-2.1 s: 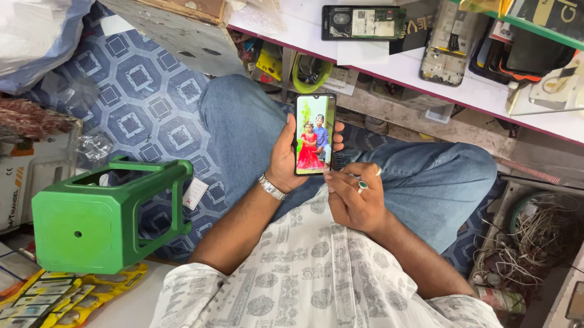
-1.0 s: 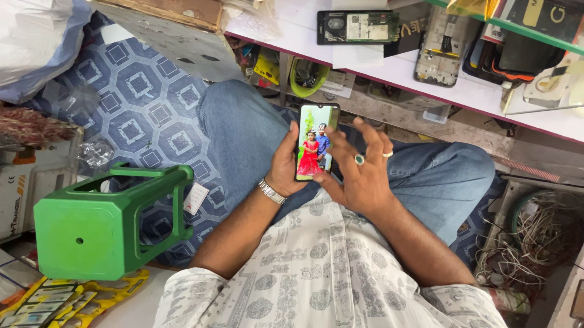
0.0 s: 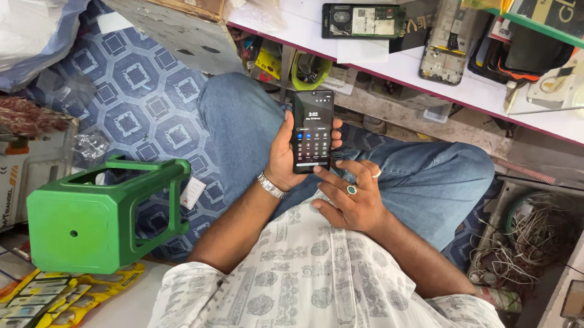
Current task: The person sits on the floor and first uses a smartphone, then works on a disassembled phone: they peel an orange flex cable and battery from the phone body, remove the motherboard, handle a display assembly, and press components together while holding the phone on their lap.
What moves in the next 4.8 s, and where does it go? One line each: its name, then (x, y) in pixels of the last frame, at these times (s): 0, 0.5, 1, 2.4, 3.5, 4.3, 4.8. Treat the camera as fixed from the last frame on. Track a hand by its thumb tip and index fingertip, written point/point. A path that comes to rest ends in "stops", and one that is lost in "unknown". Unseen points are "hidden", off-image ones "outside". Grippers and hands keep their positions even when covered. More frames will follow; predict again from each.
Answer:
right hand: (311, 202)/(322, 185) (300, 205)/(307, 187) (308, 197)/(317, 184) (307, 195)/(314, 185) (327, 192)/(335, 188) (331, 188)/(337, 183) (334, 184)/(339, 180)

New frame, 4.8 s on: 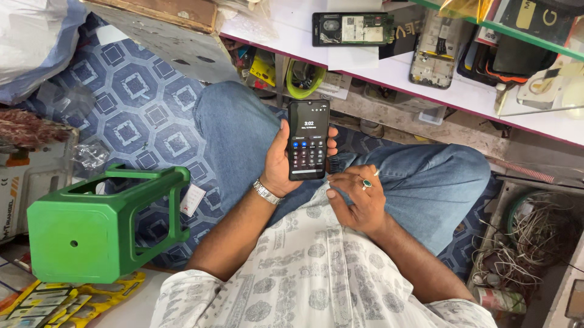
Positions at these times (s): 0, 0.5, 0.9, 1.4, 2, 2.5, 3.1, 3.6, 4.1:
left hand: (281, 120)/(326, 124) (282, 121)/(325, 122) (290, 124)/(331, 127) (287, 124)/(329, 131) (286, 123)/(327, 126) (286, 119)/(321, 120) (281, 119)/(329, 129) (283, 119)/(324, 119) (296, 128)/(332, 130)
right hand: (329, 188)/(334, 185) (308, 182)/(315, 153) (342, 132)/(345, 111) (331, 115)/(338, 107) (340, 128)/(336, 107) (329, 145)/(336, 106) (323, 181)/(331, 130) (338, 163)/(346, 141) (312, 166)/(334, 135)

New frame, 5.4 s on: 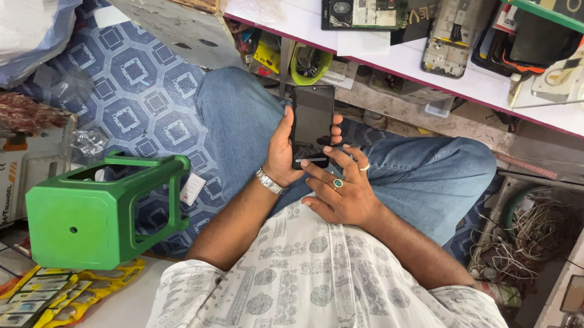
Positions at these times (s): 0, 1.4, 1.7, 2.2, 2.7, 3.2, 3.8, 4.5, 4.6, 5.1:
black smartphone with exposed back: (313, 128) (323, 132) (338, 132) (349, 154) (365, 162) (365, 171) (359, 172) (356, 174) stops
left hand: (284, 105)/(331, 112) (307, 114)/(337, 116) (330, 133)/(335, 110) (342, 162)/(339, 122) (348, 167)/(342, 141) (355, 170)/(352, 148) (350, 172)/(345, 151) (350, 175)/(345, 151) (347, 175)/(342, 153) (339, 161)/(333, 145)
right hand: (302, 201)/(314, 183) (320, 170)/(328, 141) (335, 142)/(335, 138) (364, 161)/(354, 147) (363, 183)/(365, 158) (358, 192)/(363, 167) (354, 195)/(357, 170) (352, 196)/(356, 170) stops

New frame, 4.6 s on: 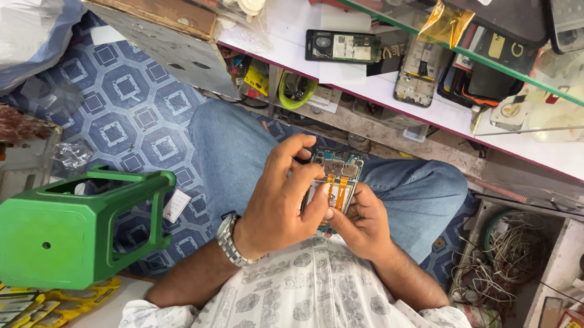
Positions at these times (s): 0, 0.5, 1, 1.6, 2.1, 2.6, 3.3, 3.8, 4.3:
black smartphone with exposed back: (333, 190) (331, 189) (331, 188) (329, 194) (317, 188) (307, 185) (310, 185) (308, 182) (333, 165)
left hand: (324, 191)/(319, 170) (317, 178)/(311, 162) (317, 180)/(311, 161) (308, 190)/(295, 143) (308, 200)/(314, 172) (306, 198)/(313, 174) (324, 199)/(331, 195) (321, 196)/(326, 191) (321, 217)/(328, 177)
right hand: (330, 213)/(333, 190) (328, 211)/(333, 186) (325, 209)/(331, 187) (334, 213)/(333, 190) (356, 212)/(333, 186) (341, 224)/(331, 189) (342, 228)/(335, 188) (338, 225)/(329, 186) (350, 213)/(347, 174)

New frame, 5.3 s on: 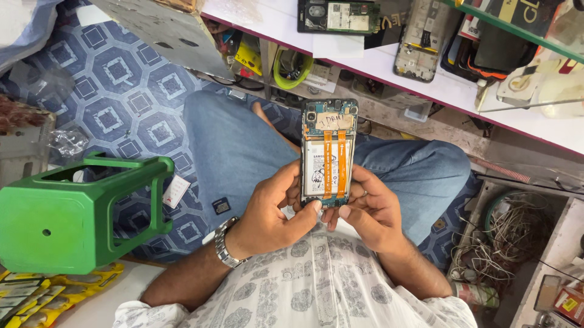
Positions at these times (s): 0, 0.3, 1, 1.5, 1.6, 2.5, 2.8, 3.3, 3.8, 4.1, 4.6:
black smartphone with exposed back: (328, 153) (324, 150) (305, 151) (306, 153) (309, 156) (312, 156) (319, 165) (320, 164) (321, 166) (320, 165) (313, 161)
left hand: (316, 205)/(321, 164) (314, 204)/(319, 162) (309, 195)/(291, 123) (310, 197)/(283, 126) (314, 198)/(279, 131) (312, 199)/(291, 126) (316, 207)/(297, 134) (316, 208)/(297, 135) (315, 208)/(297, 135) (313, 209)/(295, 135) (312, 202)/(290, 129)
right hand: (346, 208)/(341, 166) (342, 199)/(337, 162) (342, 197)/(334, 160) (347, 183)/(344, 173) (342, 179)/(339, 171) (351, 176)/(341, 162) (356, 160)/(350, 137) (355, 157)/(349, 136) (357, 158)/(351, 137) (355, 158)/(349, 135) (344, 177)/(342, 129)

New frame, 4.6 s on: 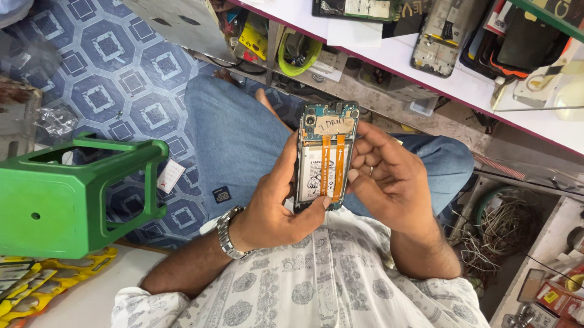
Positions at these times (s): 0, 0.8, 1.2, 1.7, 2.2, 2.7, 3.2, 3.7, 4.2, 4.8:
black smartphone with exposed back: (325, 158) (321, 151) (323, 151) (320, 150) (320, 150) (314, 146) stops
left hand: (322, 201)/(303, 124) (319, 196)/(302, 119) (325, 200)/(296, 119) (324, 200)/(293, 119) (324, 200)/(291, 120) (323, 195)/(283, 118) (322, 195)/(282, 120) (322, 196)/(284, 122) stops
right hand: (355, 174)/(356, 124) (349, 193)/(350, 134) (349, 194)/(353, 134) (355, 201)/(348, 149) (348, 200)/(341, 151) (343, 196)/(335, 166) (342, 197)/(338, 163) stops

